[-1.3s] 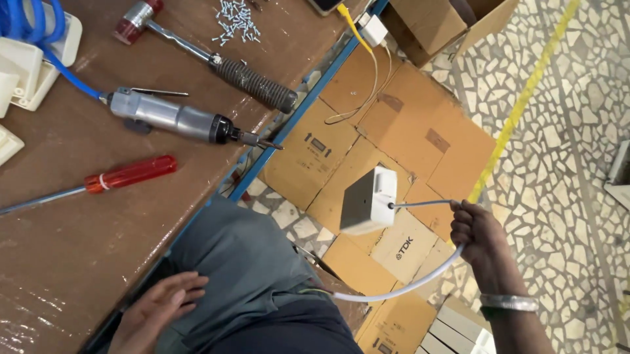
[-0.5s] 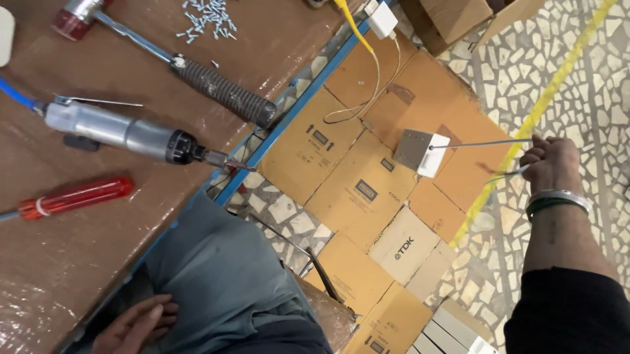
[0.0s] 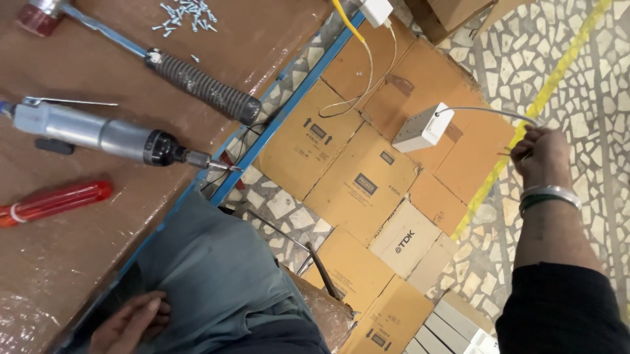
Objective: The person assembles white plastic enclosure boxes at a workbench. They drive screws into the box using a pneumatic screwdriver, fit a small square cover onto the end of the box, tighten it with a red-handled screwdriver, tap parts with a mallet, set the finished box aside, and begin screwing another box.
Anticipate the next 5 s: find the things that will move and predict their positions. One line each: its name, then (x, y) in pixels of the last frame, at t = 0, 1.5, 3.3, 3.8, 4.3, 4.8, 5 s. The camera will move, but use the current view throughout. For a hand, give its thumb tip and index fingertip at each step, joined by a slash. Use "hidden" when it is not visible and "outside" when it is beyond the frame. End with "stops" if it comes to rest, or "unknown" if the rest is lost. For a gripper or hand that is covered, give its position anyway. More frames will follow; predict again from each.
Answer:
left hand: (151, 305)/(160, 297) outside unknown

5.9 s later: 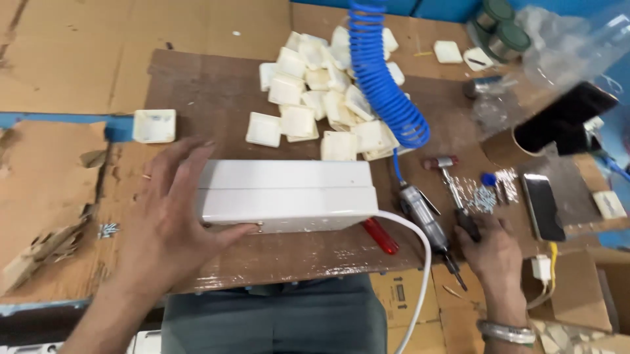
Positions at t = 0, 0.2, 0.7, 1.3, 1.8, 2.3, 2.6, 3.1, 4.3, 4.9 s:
white enclosure box with cable: (285, 195) (272, 193) (284, 199) (271, 197) (245, 196) (250, 191) (248, 192) (245, 193) stops
red-headed mallet with ribbed grip: (460, 206) (457, 209) (435, 261) (379, 268) outside outside outside outside outside outside
left hand: (246, 228)/(211, 146) (237, 223)/(166, 142) (227, 216)/(167, 160) (220, 213)/(165, 156) (179, 300)/(180, 259) (76, 296)/(100, 299) (90, 297)/(109, 301) (109, 296)/(124, 300) (107, 294)/(117, 304) (101, 298)/(115, 305)
right hand: (458, 228)/(475, 217) (458, 229)/(471, 218) (432, 264)/(430, 267) (377, 261)/(379, 276) (227, 298)/(229, 241) (202, 230)/(217, 151) stops

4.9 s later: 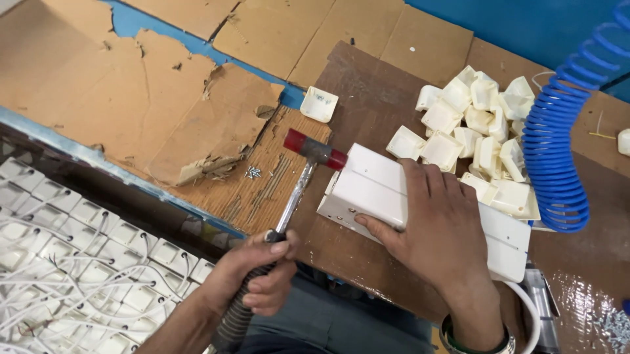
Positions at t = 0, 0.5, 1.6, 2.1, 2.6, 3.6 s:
white enclosure box with cable: (423, 210) (450, 226) (429, 222) (435, 218) (423, 216) (422, 217)
red-headed mallet with ribbed grip: (279, 231) (348, 249) outside (566, 173) (477, 169) (380, 111)
left hand: (276, 240)/(281, 251) (397, 290)/(389, 258) (464, 274)/(443, 190) (462, 267)/(442, 183) (457, 265)/(428, 192) (459, 268)/(430, 195)
right hand: (363, 219)/(409, 161) (342, 328)/(382, 267) outside (589, 208)/(576, 165) (506, 204)/(490, 164) (454, 130)/(423, 99)

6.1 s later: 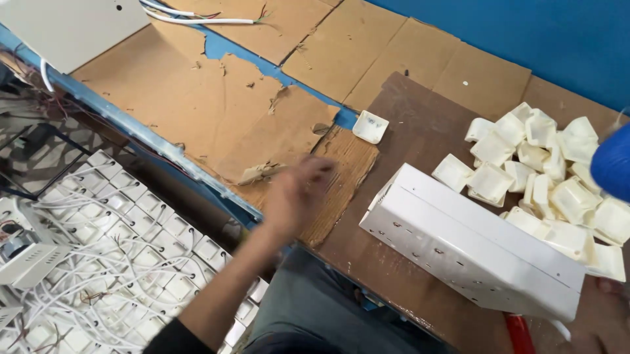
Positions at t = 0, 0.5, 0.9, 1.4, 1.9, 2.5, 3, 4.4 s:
small silver screw: hidden hidden hidden hidden outside outside (585, 337) hidden
left hand: (331, 184)/(338, 172) (317, 188)/(317, 180) (319, 188)/(320, 179) (359, 276)/(363, 269) outside outside (566, 338)/(600, 300) (575, 297)/(569, 290)

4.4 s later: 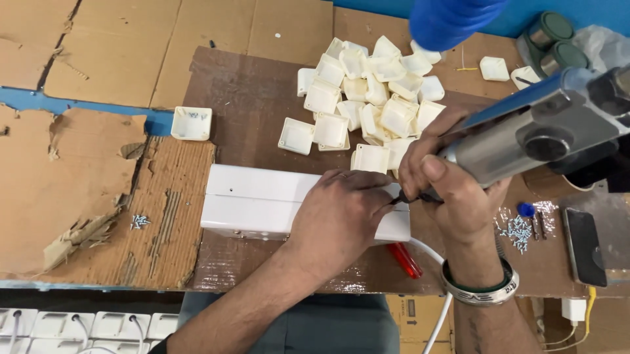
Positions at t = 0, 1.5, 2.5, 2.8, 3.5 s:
silver pneumatic screwdriver with blue coiled hose: (507, 148) (522, 143) (479, 165) (478, 154) (471, 221)
left hand: (389, 211)/(385, 205) (392, 212)/(387, 203) (396, 214)/(392, 207) (397, 216)/(393, 203) (401, 215)/(387, 209)
right hand: (427, 162)/(435, 145) (435, 150)/(448, 123) (405, 179)/(415, 145) (414, 170)/(422, 136) (460, 233)/(484, 220)

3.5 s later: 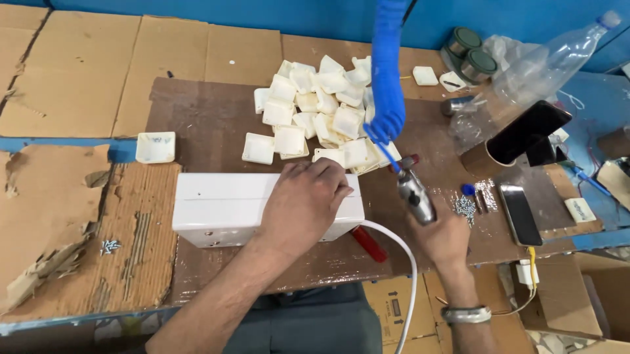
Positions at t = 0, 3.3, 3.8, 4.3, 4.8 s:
silver pneumatic screwdriver with blue coiled hose: (417, 199) hidden hidden (395, 216) (460, 247)
left hand: (350, 193)/(338, 190) (91, 233)/(80, 232) (89, 233)/(76, 234) (250, 313)/(258, 303) (326, 292)/(332, 283)

